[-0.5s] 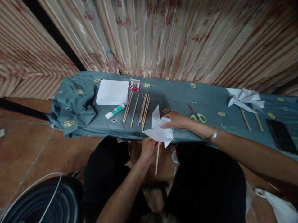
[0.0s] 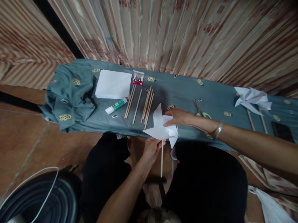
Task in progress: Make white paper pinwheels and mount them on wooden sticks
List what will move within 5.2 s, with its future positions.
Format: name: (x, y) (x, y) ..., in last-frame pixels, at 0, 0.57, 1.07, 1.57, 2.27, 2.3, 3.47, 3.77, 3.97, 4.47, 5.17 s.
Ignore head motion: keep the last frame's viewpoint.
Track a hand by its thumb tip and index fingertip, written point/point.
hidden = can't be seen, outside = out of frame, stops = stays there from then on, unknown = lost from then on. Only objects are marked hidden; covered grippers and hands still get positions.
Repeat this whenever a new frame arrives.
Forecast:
white paper pinwheel: (162, 127) (163, 126) (162, 126) (162, 126) (173, 116) (173, 115) (180, 105) (176, 106) (175, 104) (172, 100) (171, 102)
small metal thumbtack: hidden hidden hidden hidden hidden hidden (181, 105) (177, 106) (175, 104) (172, 101) (172, 104)
right hand: (165, 127)/(166, 124) (165, 127)/(167, 126) (165, 126)/(167, 127) (164, 127)/(168, 126) (175, 116)/(174, 117) (175, 115)/(175, 117) (181, 105)/(179, 107) (177, 106)/(178, 108) (176, 105)/(176, 104) (186, 102)/(184, 95) (174, 105)/(173, 104)

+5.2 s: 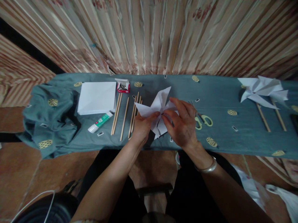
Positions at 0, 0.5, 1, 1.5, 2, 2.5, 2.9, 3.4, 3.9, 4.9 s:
white paper pinwheel: (160, 112) (159, 112) (149, 104) (157, 108) (161, 112) (161, 111) (158, 108) (155, 107) (161, 111) (161, 110)
left hand: (161, 112)/(157, 109) (159, 111)/(154, 109) (148, 105)/(144, 105) (156, 109)/(152, 108) (160, 112)/(155, 110) (160, 112)/(155, 110) (155, 110)/(152, 110) (152, 108)/(149, 107) (159, 111)/(155, 110) (159, 112)/(156, 110)
right hand: (163, 115)/(163, 114) (168, 115)/(167, 115) (170, 125)/(168, 118) (162, 117)/(159, 117) (163, 113)/(164, 115) (165, 114)/(163, 114) (166, 117)/(160, 112) (161, 122)/(158, 121) (164, 113)/(164, 114) (163, 112)/(165, 113)

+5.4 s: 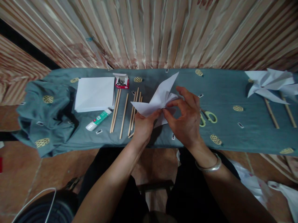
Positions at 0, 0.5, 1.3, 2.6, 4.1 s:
white paper pinwheel: (161, 107) (163, 107) (155, 101) (162, 103) (166, 106)
small metal thumbtack: (162, 109) (164, 109) hidden (172, 111) (168, 108)
left hand: (162, 109)/(158, 107) (163, 108)/(159, 107) (156, 105)/(150, 104) (161, 105)/(159, 107) (167, 108)/(164, 109)
right hand: (164, 108)/(167, 108) (166, 110)/(168, 110) (170, 122)/(171, 125) (175, 115)/(170, 115) (172, 111)/(170, 111)

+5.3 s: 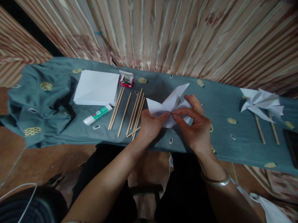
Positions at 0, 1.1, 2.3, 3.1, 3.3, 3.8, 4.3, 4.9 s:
white paper pinwheel: (170, 110) (170, 112) (174, 116) (175, 118) (175, 117) (175, 116) (173, 113) (160, 106)
small metal thumbtack: (171, 113) (172, 114) (175, 118) (176, 119) (177, 118) (177, 118) (174, 116) (185, 119)
left hand: (171, 113)/(168, 113) (173, 115)/(168, 112) (178, 119)/(170, 114) (177, 120)/(170, 116) (175, 118)/(170, 114) (175, 116)/(169, 114) (175, 115)/(170, 112) (161, 106)/(155, 105)
right hand: (174, 116)/(173, 116) (174, 115)/(174, 114) (175, 119)/(184, 101) (176, 122)/(182, 104) (177, 121)/(187, 100) (180, 121)/(189, 104) (177, 122)/(173, 122) (187, 119)/(190, 119)

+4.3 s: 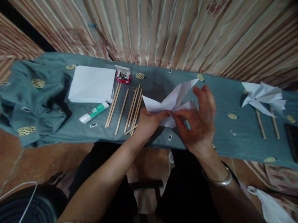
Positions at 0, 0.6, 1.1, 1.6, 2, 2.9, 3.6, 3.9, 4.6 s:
white paper pinwheel: (171, 110) (158, 102) (154, 99) (157, 100) (163, 104) (169, 108) (169, 109) stops
wooden stick: (133, 129) hidden hidden hidden (127, 132) (132, 129) stops
small metal thumbtack: (173, 113) (184, 115) (207, 109) (202, 114) (178, 114) (170, 111) (171, 111) stops
left hand: (173, 112)/(168, 108) (159, 102)/(153, 101) (155, 101)/(148, 99) (159, 102)/(152, 102) (163, 105)/(159, 105) (169, 109)/(165, 107) (171, 110)/(166, 107) (174, 112)/(167, 109) (174, 113)/(167, 109)
right hand: (175, 118)/(172, 118) (185, 116)/(189, 115) (205, 111)/(203, 108) (201, 115)/(199, 113) (181, 117)/(178, 116) (173, 112)/(172, 113) (173, 113)/(172, 112) (173, 114)/(173, 113) (173, 114)/(177, 106)

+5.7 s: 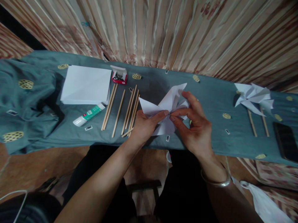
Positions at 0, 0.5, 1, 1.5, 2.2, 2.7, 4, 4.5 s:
small metal thumbtack: (170, 114) (171, 115) (171, 115) (171, 115) (173, 116) (174, 116) (181, 115) (178, 118)
left hand: (169, 111)/(164, 113) (170, 113)/(165, 112) (171, 113)/(166, 112) (172, 113)/(166, 112) (170, 112)/(165, 113) (173, 116)/(167, 112) (168, 112)/(162, 110) (165, 113)/(160, 110)
right hand: (173, 117)/(171, 118) (172, 118)/(171, 119) (173, 118)/(172, 118) (173, 118)/(172, 119) (175, 119)/(174, 119) (176, 118)/(175, 119) (181, 117)/(182, 117) (179, 120)/(177, 120)

